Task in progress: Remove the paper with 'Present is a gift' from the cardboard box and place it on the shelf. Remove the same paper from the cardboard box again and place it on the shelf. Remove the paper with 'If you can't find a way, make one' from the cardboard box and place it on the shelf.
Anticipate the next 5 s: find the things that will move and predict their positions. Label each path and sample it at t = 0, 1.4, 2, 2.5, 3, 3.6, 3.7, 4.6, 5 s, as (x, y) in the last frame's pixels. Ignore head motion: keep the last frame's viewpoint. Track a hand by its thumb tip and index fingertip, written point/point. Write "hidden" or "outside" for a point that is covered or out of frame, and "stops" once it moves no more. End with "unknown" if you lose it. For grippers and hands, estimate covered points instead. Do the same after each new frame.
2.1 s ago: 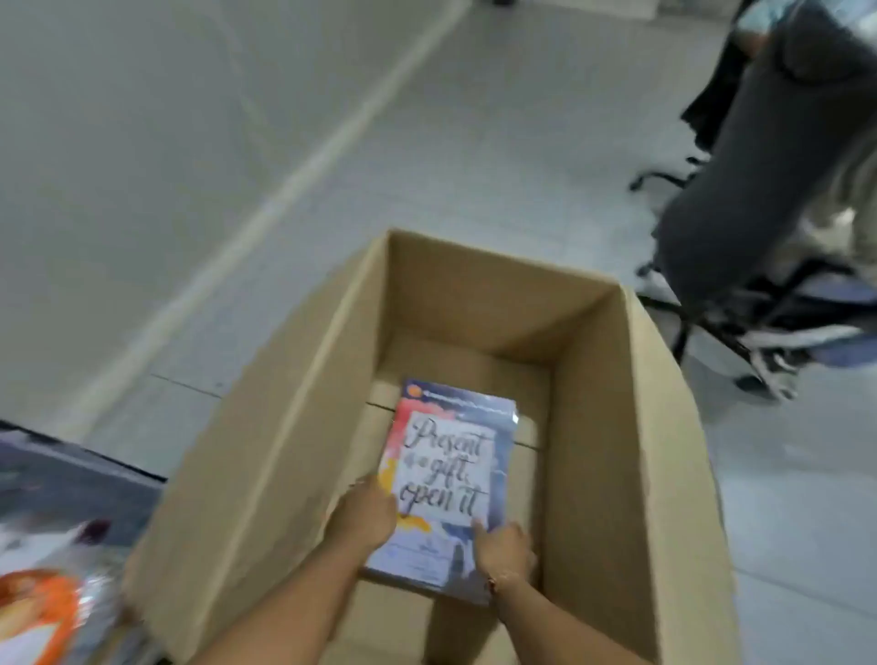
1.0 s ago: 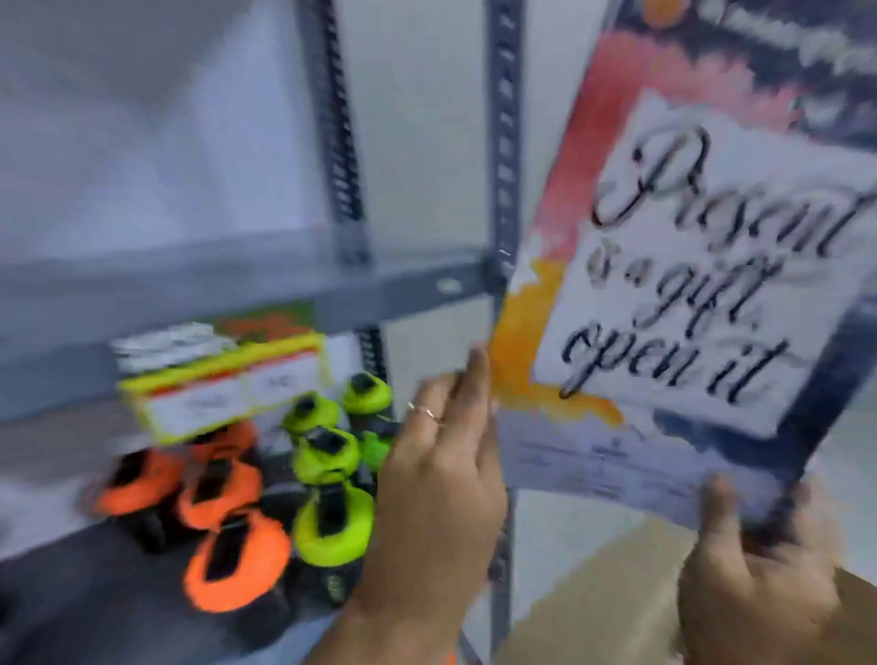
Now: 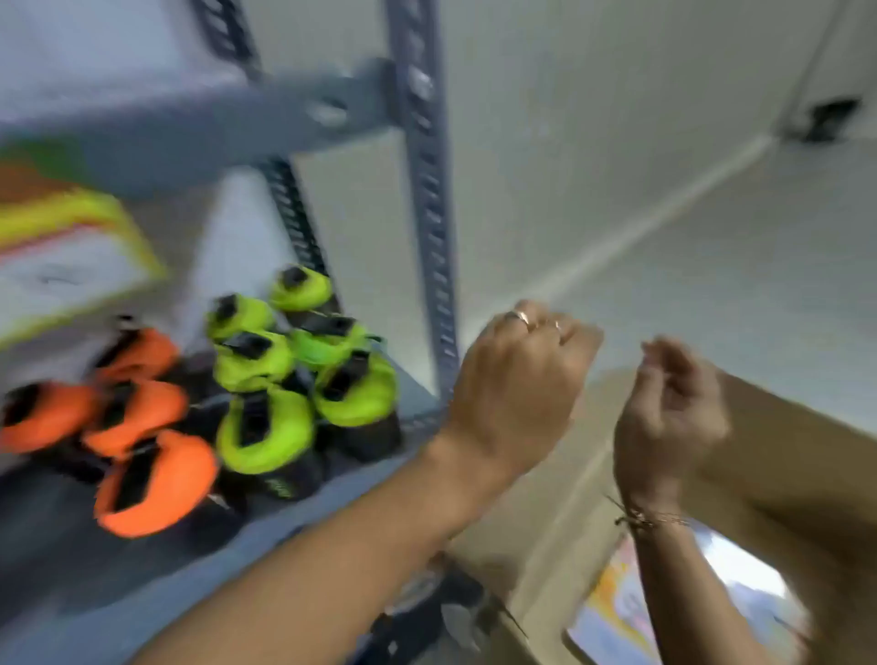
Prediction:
'Present is a gift' notebook: (706, 603) (811, 397) hidden outside hidden hidden hidden hidden hidden
'If you can't find a way' sunset notebook: hidden outside hidden hidden (675, 611) (678, 613) (683, 593) hidden outside
left hand: (571, 389)/(583, 384) (564, 454)/(556, 405) outside outside (609, 607)/(596, 599) (596, 618)/(588, 611) (600, 591)/(596, 587) outside outside
right hand: (669, 379)/(659, 365) (830, 533)/outside outside outside outside outside outside outside outside

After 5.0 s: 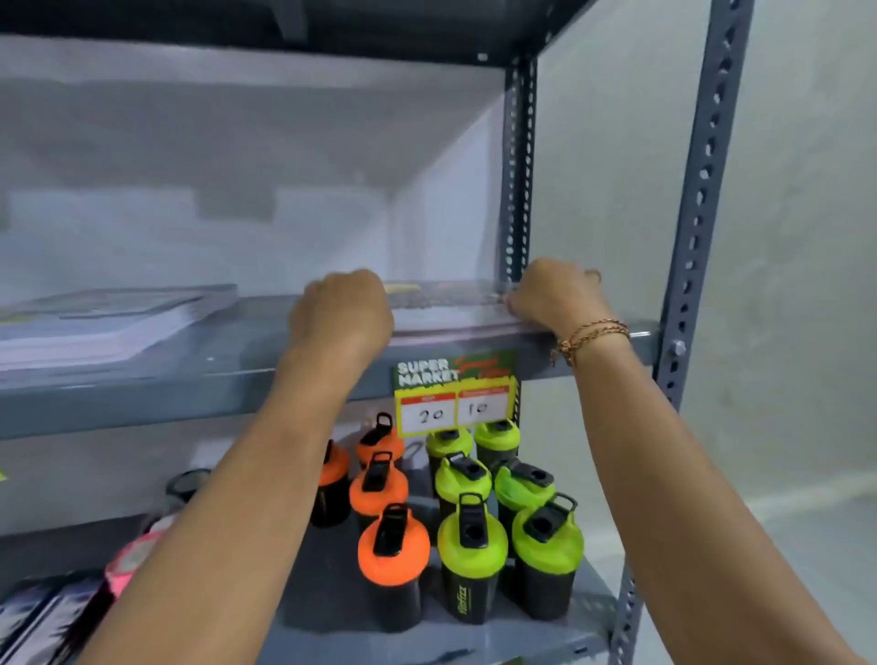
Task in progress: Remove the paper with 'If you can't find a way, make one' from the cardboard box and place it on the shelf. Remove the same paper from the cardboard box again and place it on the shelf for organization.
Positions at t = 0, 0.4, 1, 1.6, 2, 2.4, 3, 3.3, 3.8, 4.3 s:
'If you can't find a way' sunset notebook: (449, 304) hidden hidden hidden (445, 328) hidden hidden hidden hidden hidden
'If you can't find a way' sunset notebook: hidden outside outside outside (674, 345) (457, 263) (449, 290) (460, 287) stops
left hand: (365, 299)/(375, 293) outside outside outside (517, 437)/(487, 387) (381, 275)/(362, 294) (395, 306)/(392, 304) (393, 316)/(385, 297) (391, 315)/(384, 295) (383, 313)/(373, 286)
right hand: (529, 285)/(532, 284) outside outside outside (744, 425)/(773, 395) (519, 268)/(525, 282) (520, 308)/(517, 296) (538, 307)/(533, 288) (541, 310)/(540, 289) (542, 310)/(546, 288)

